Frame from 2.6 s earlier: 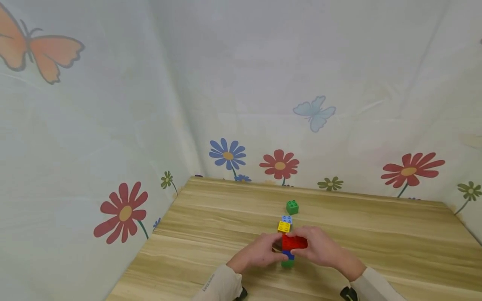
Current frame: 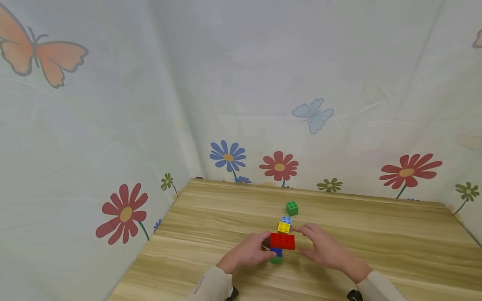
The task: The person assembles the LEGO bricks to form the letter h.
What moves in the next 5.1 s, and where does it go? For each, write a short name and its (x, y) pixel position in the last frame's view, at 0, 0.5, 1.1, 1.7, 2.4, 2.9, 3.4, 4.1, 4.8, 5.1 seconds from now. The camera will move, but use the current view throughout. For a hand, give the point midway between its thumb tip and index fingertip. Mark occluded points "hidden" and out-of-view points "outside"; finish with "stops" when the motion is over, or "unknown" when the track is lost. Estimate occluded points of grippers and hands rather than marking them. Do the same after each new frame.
tall yellow LEGO block: (284, 228) (284, 228) (284, 228) (283, 228) (289, 231) (297, 239) (302, 246) (302, 249) stops
left hand: (273, 245) (270, 245) (268, 245) (267, 245) (269, 242) (273, 238) (279, 238) (282, 240) (288, 239) (290, 238)
right hand: (290, 238) (288, 233) (280, 228) (279, 227) (281, 228) (290, 232) (294, 238) (295, 242) stops

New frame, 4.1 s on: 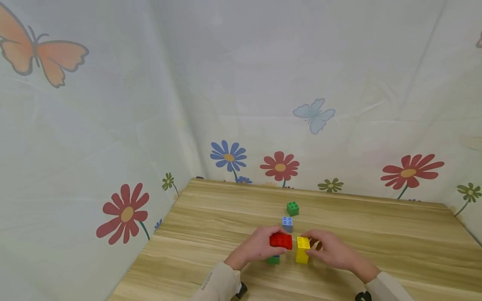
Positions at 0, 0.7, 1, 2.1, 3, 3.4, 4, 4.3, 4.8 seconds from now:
long red LEGO brick: (281, 241) (286, 240) (288, 239) stops
stack of dark blue and green LEGO bricks: (273, 258) (280, 259) stops
left hand: (282, 241) (289, 239) stops

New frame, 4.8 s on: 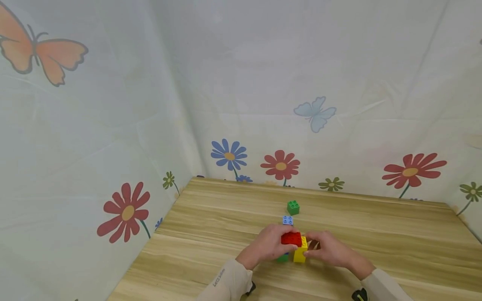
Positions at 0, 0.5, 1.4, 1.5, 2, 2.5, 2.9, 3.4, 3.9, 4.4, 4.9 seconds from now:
long red LEGO brick: (291, 239) (291, 239) (288, 240) (286, 239) (282, 239) (283, 239) (283, 239) (283, 238) (282, 239) (282, 238) (283, 234)
stack of dark blue and green LEGO bricks: (283, 258) (284, 257) (281, 257) (279, 257) (275, 256) (275, 257) (276, 257) (276, 257) (275, 256) (276, 254) (277, 250)
left hand: (293, 238) (293, 238) (291, 239) (290, 238) (286, 238) (285, 238) (285, 238) (285, 236) (278, 237) stops
right hand: (294, 245) (294, 245) (296, 239) (296, 235) (289, 223) (283, 219) (280, 221) (280, 220) (282, 221) (283, 219) (285, 212)

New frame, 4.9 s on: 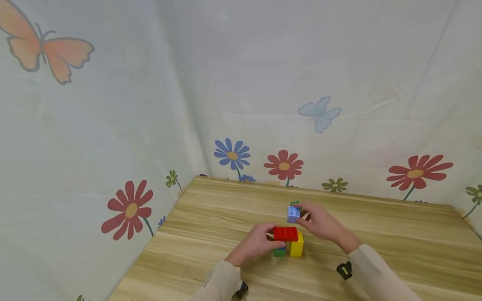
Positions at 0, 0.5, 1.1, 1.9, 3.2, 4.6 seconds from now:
light blue LEGO brick: (294, 214) (294, 211) (287, 220) (281, 223) stops
right hand: (288, 213) (288, 210) (281, 217) (275, 221) (275, 225) (275, 225)

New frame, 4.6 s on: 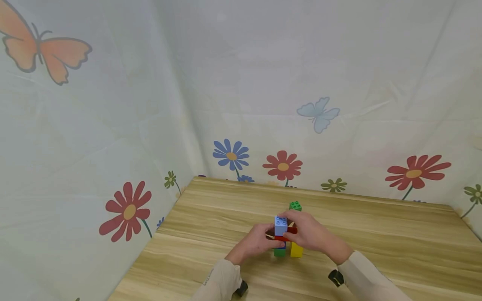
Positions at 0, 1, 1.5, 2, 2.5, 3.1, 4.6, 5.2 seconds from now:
small green LEGO brick: (295, 207) (295, 207) (295, 207) (295, 207) (295, 207) (295, 207) (300, 215) (304, 214)
right hand: (274, 226) (274, 227) (275, 225) (283, 219) (291, 213) (291, 207) (292, 211) (296, 210)

